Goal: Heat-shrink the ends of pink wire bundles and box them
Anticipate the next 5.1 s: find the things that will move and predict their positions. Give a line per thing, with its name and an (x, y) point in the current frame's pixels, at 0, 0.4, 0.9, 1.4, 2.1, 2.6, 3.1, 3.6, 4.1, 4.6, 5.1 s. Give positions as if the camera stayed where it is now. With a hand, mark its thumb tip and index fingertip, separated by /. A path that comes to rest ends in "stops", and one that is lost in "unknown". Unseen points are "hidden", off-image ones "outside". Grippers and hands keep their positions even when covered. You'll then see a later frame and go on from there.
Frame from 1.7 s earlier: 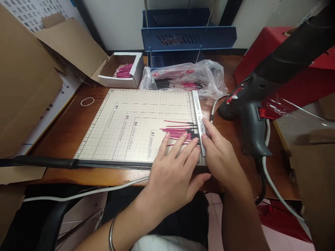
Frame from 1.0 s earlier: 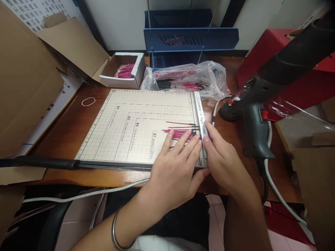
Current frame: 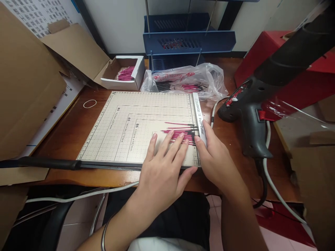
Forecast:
bundle of pink wires with black sleeves: (181, 136) (181, 135) (181, 133) (182, 132) (182, 131) (187, 135) (188, 134) (190, 136) (184, 134) stops
left hand: (194, 166)/(189, 141) (202, 175)/(190, 143) (209, 160)/(193, 133) (209, 153)/(192, 127) (213, 151)/(198, 130) (210, 145)/(201, 138) (203, 137)/(192, 127) (208, 144)/(198, 129) (213, 152)/(199, 126) (211, 165)/(195, 135) (214, 170)/(198, 136)
right hand: (197, 136)/(199, 120) (197, 136)/(201, 119) (197, 136)/(202, 119) (198, 137)/(202, 120) (198, 137)/(202, 120) (198, 136)/(202, 119) (199, 136)/(201, 120) (199, 136)/(201, 119) (208, 130)/(199, 122) stops

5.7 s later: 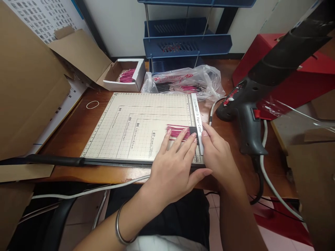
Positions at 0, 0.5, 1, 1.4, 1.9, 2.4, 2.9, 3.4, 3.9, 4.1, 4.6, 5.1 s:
left hand: (213, 170)/(198, 140) (189, 162)/(180, 134) (191, 162)/(183, 134) (197, 165)/(189, 140) (198, 164)/(190, 140) (197, 161)/(189, 140) (194, 159)/(185, 139) (197, 163)/(186, 138) (197, 162)/(189, 139) (196, 161)/(189, 139) (196, 158)/(193, 138) (198, 160)/(195, 139)
right hand: (204, 131)/(195, 124) (200, 138)/(199, 126) (200, 137)/(196, 120) (195, 140)/(197, 121) (197, 137)/(196, 124) (197, 136)/(196, 124) (197, 136)/(196, 125) (206, 133)/(197, 125) (198, 144)/(194, 124) (199, 142)/(195, 124) (197, 141)/(195, 125) (197, 138)/(196, 125)

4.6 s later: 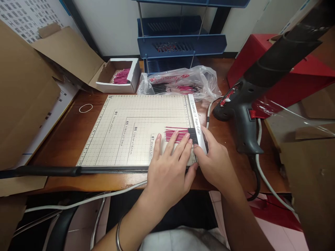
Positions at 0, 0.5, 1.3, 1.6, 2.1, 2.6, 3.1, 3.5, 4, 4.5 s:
bundle of pink wires with black sleeves: (181, 135) (181, 135) (181, 135) (180, 135) (179, 136) (174, 136) stops
left hand: (196, 161)/(193, 141) (198, 163)/(194, 142) (192, 159)/(191, 141) (193, 160)/(191, 140) (171, 145)/(167, 126) (166, 145)/(165, 127) (175, 148)/(172, 132) (178, 149)/(172, 132) (172, 148)/(168, 132) (178, 156)/(171, 135)
right hand: (197, 143)/(194, 126) (197, 141)/(195, 127) (196, 139)/(196, 126) (195, 139)/(196, 125) (184, 146)/(190, 124) (173, 146)/(179, 126) (176, 147)/(178, 128) (177, 147)/(178, 128) (175, 147)/(179, 127) (174, 147)/(179, 127)

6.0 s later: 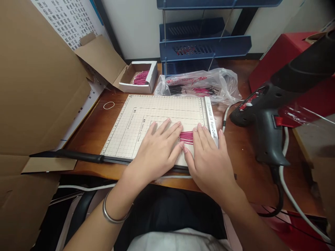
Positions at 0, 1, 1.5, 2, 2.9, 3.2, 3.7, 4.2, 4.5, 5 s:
left hand: (183, 144)/(184, 127) (178, 141)/(181, 133) (179, 144)/(175, 130) (177, 147)/(176, 133) (177, 145)/(178, 132) (182, 146)/(177, 128) (183, 147)/(182, 131) (183, 151)/(179, 133) (186, 153)/(181, 135) (190, 159)/(182, 138)

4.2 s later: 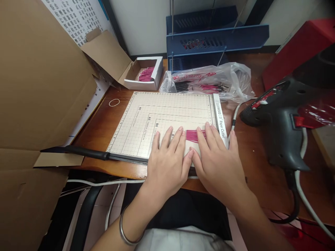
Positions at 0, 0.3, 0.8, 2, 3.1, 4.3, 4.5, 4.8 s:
bundle of pink wires with black sleeves: (195, 136) (197, 136) (197, 136) (200, 137) (204, 137) stops
left hand: (190, 151)/(185, 132) (193, 153)/(188, 134) (198, 160)/(188, 137) (221, 172)/(198, 133) (226, 178)/(199, 133) (216, 167)/(208, 135) stops
right hand: (195, 149)/(198, 129) (194, 147)/(197, 128) (194, 148)/(198, 129) (198, 149)/(201, 127) (219, 147)/(222, 127) (220, 127)/(217, 127) (216, 128)/(215, 131) (216, 130)/(216, 132)

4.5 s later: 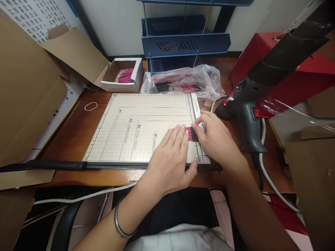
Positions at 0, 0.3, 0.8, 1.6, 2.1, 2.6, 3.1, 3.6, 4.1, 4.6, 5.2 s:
left hand: (196, 160)/(188, 132) (197, 160)/(188, 131) (197, 160)/(188, 132) (200, 161)/(186, 130) (200, 161)/(187, 130) (200, 160)/(187, 130) (202, 162)/(188, 130) (208, 170)/(187, 130) unknown
right hand: (195, 125)/(194, 128) (195, 127)/(195, 128) (196, 123)/(199, 111) (206, 117)/(210, 106) (193, 126)/(198, 111) (199, 121)/(200, 109) (195, 128)/(199, 112) (197, 134)/(198, 118) stops

